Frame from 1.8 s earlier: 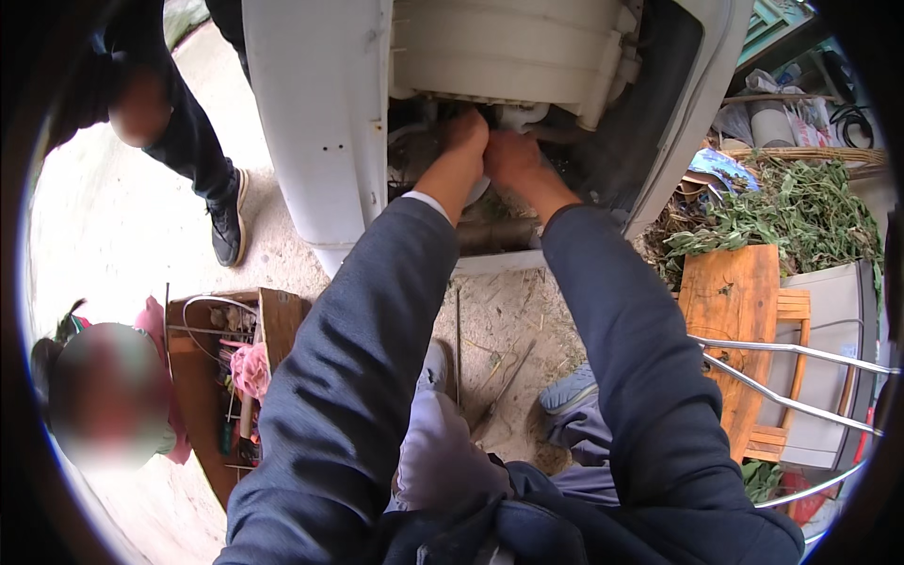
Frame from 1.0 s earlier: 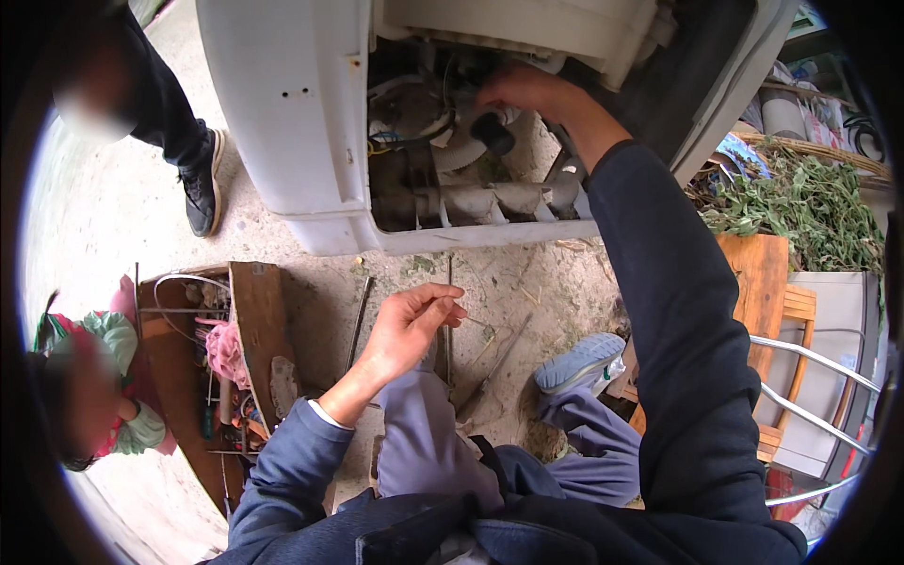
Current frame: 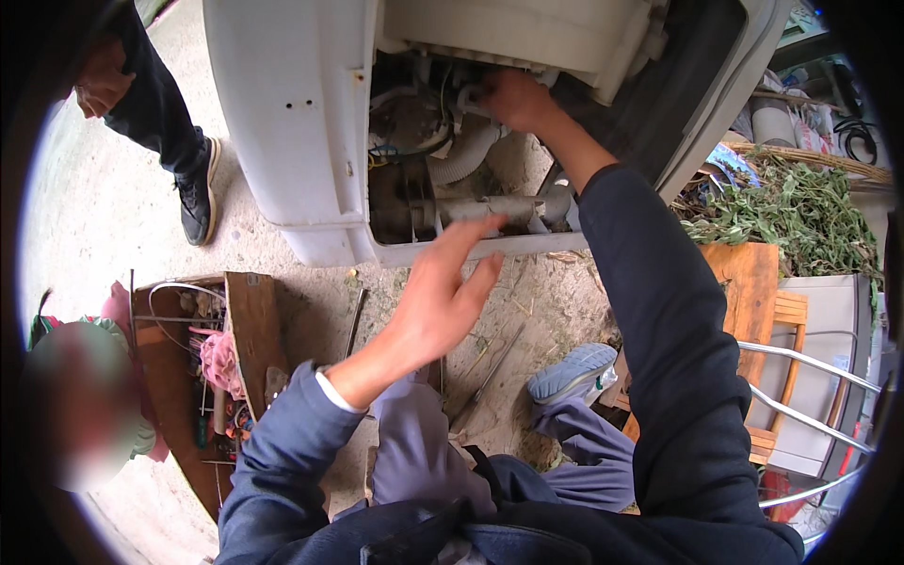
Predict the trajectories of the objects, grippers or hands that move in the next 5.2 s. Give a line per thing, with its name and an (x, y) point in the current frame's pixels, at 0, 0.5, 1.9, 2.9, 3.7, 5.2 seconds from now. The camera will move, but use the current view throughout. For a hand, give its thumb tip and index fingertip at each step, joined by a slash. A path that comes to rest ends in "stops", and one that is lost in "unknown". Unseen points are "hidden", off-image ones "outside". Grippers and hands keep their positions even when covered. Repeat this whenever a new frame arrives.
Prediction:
black rubber drain valve plug with white cap: (472, 99) (466, 91) (492, 115) (501, 99) (484, 112) (477, 105)
left hand: (492, 257)/(497, 224) (468, 103)/(475, 105) (462, 100)/(464, 101) (462, 93)/(468, 105) (443, 100)/(395, 77) (447, 80)/(367, 51)
right hand: (480, 100)/(489, 96) (473, 98)/(477, 90) (534, 330)/(534, 323) (476, 88)/(471, 101) (453, 110)/(450, 116) (460, 104)/(462, 120)

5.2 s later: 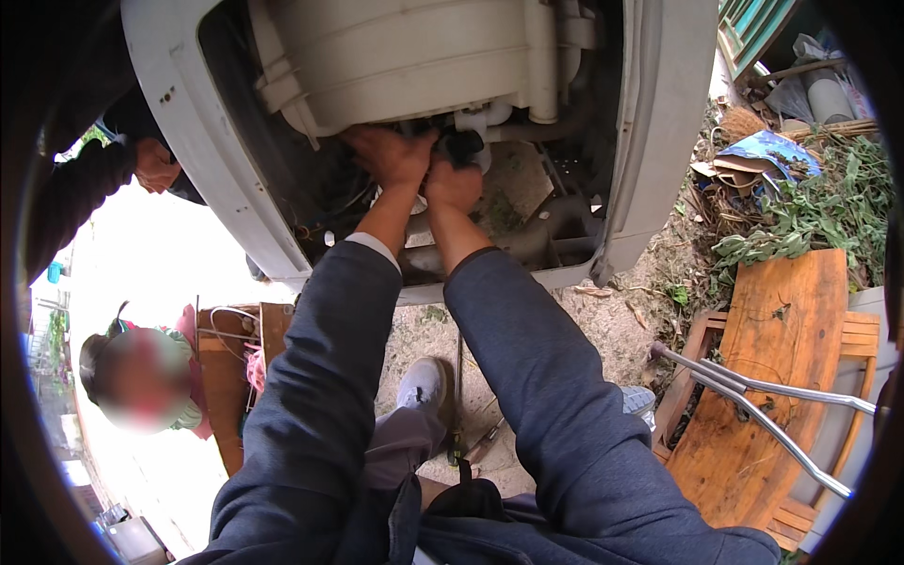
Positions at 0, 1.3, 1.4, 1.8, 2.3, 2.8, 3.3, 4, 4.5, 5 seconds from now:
black rubber drain valve plug with white cap: (460, 147) hidden hidden hidden (440, 140) (434, 139) (428, 135) stops
left hand: (429, 128)/(348, 120) (421, 127)/(354, 123) (418, 131)/(358, 126) (416, 129)/(351, 128) (417, 130)/(353, 127) (410, 134)/(354, 130) stops
right hand: (437, 151)/(453, 164) (429, 147)/(426, 145) (426, 152)/(423, 151) (418, 151)/(419, 149) (431, 157)/(431, 142) (429, 159)/(428, 141) (430, 151)/(438, 135) (429, 144)/(434, 136) (419, 136)/(438, 145) (422, 129)/(438, 148)

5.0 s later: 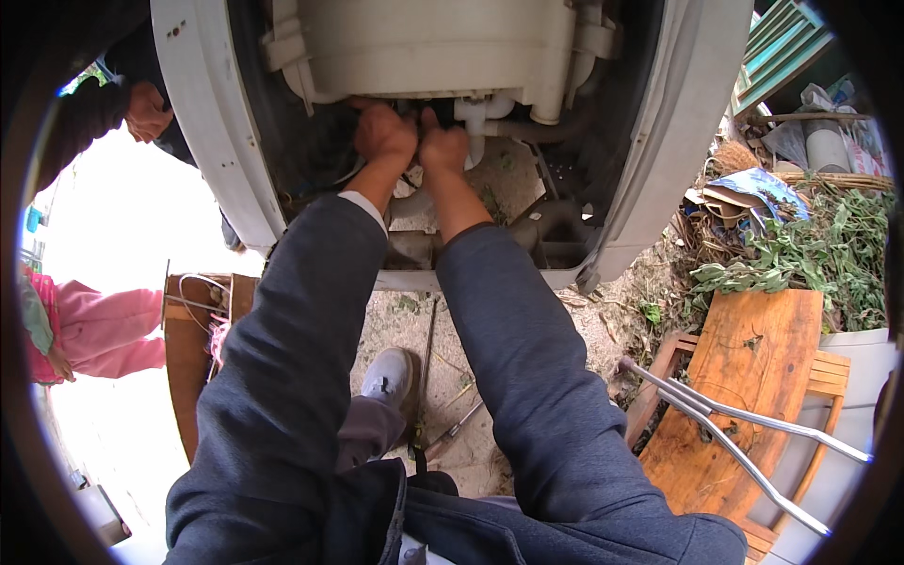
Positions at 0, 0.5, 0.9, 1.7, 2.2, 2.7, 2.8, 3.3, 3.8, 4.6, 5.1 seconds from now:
black rubber drain valve plug with white cap: (434, 112) (437, 108) (433, 111) (429, 111) (435, 120) (444, 121) (445, 121) (423, 117) (367, 133) (459, 119) (459, 110)
left hand: (413, 115)/(351, 105) (417, 114)/(362, 105) (407, 116)/(385, 116) (415, 112)/(383, 111) (390, 488)/(404, 457) (469, 503)/(460, 497) (473, 515)/(464, 509) (408, 510)/(405, 501) (473, 354)/(470, 281) (447, 131)/(450, 118) (457, 125)/(457, 112)
right hand: (426, 112)/(438, 133) (440, 103)/(439, 117) (423, 108)/(426, 118) (437, 100)/(441, 113) (439, 103)/(456, 116) (472, 104)/(465, 111) (473, 105)/(467, 115) (460, 122)/(462, 136) (480, 377)/(474, 361) (464, 339)/(457, 328) (472, 118)/(471, 133)

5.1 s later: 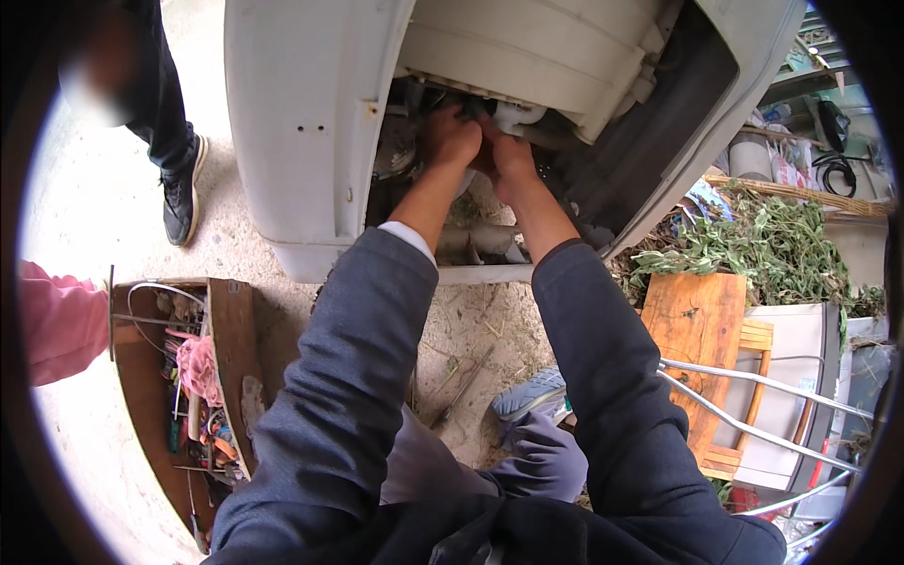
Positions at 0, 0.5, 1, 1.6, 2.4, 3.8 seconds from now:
right hand: (484, 118)/(475, 131) (482, 108)/(468, 115) (479, 108)/(460, 112) (481, 108)/(467, 112) (483, 108)/(469, 119) (491, 134)/(476, 110)

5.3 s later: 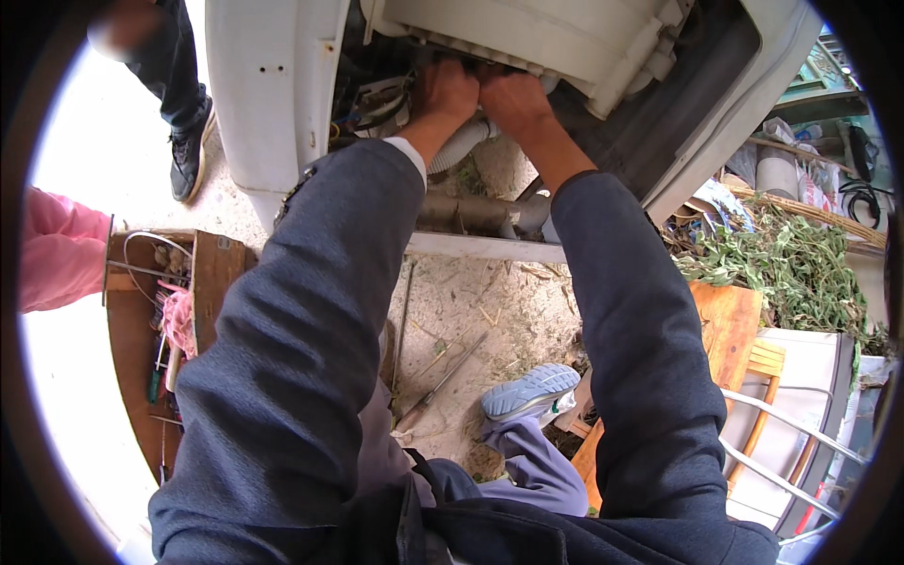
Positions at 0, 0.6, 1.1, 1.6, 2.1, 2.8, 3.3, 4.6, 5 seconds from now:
left hand: (467, 73)/(457, 68) (463, 98)/(459, 79) (459, 101)/(458, 86) (455, 100)/(458, 85) (459, 103)/(454, 96) (453, 94)/(455, 94) (453, 79)/(465, 88) (456, 90)/(454, 74) (440, 84)/(457, 61)
right hand: (491, 91)/(489, 82) (494, 92)/(495, 81) (497, 94)/(498, 86) (488, 97)/(486, 78) (479, 100)/(480, 86) (494, 73)/(496, 79) (486, 66)/(492, 74) (523, 400)/(521, 371) (486, 430)/(482, 393)

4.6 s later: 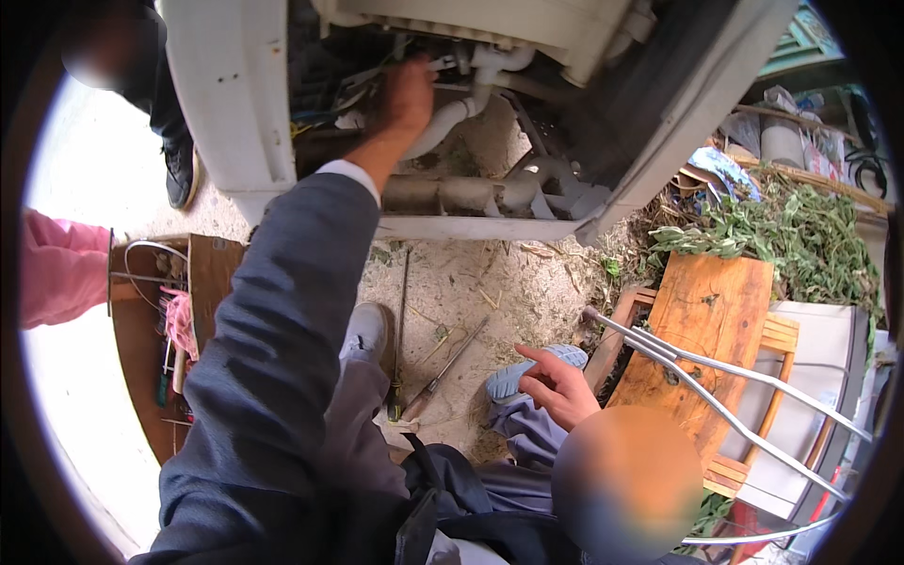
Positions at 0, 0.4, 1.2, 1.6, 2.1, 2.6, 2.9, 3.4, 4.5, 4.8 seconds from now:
black rubber drain valve plug with white cap: (451, 61) (448, 57) (443, 55) (451, 57) (433, 54) stops
left hand: (436, 72)/(433, 57) (418, 68)/(433, 43) (423, 58)/(435, 40) (429, 55)/(434, 37) (413, 56)/(408, 38) (422, 55)/(414, 45) (442, 51)/(443, 71) (448, 44)/(446, 62) (422, 45)/(428, 73) (424, 44)/(418, 62)
right hand: (522, 384)/(520, 354) (485, 416)/(480, 378) (480, 429)/(470, 396) (475, 430)/(467, 396) (474, 430)/(465, 395) (472, 429)/(463, 395) (470, 429)/(461, 396) (466, 427)/(455, 394) stops

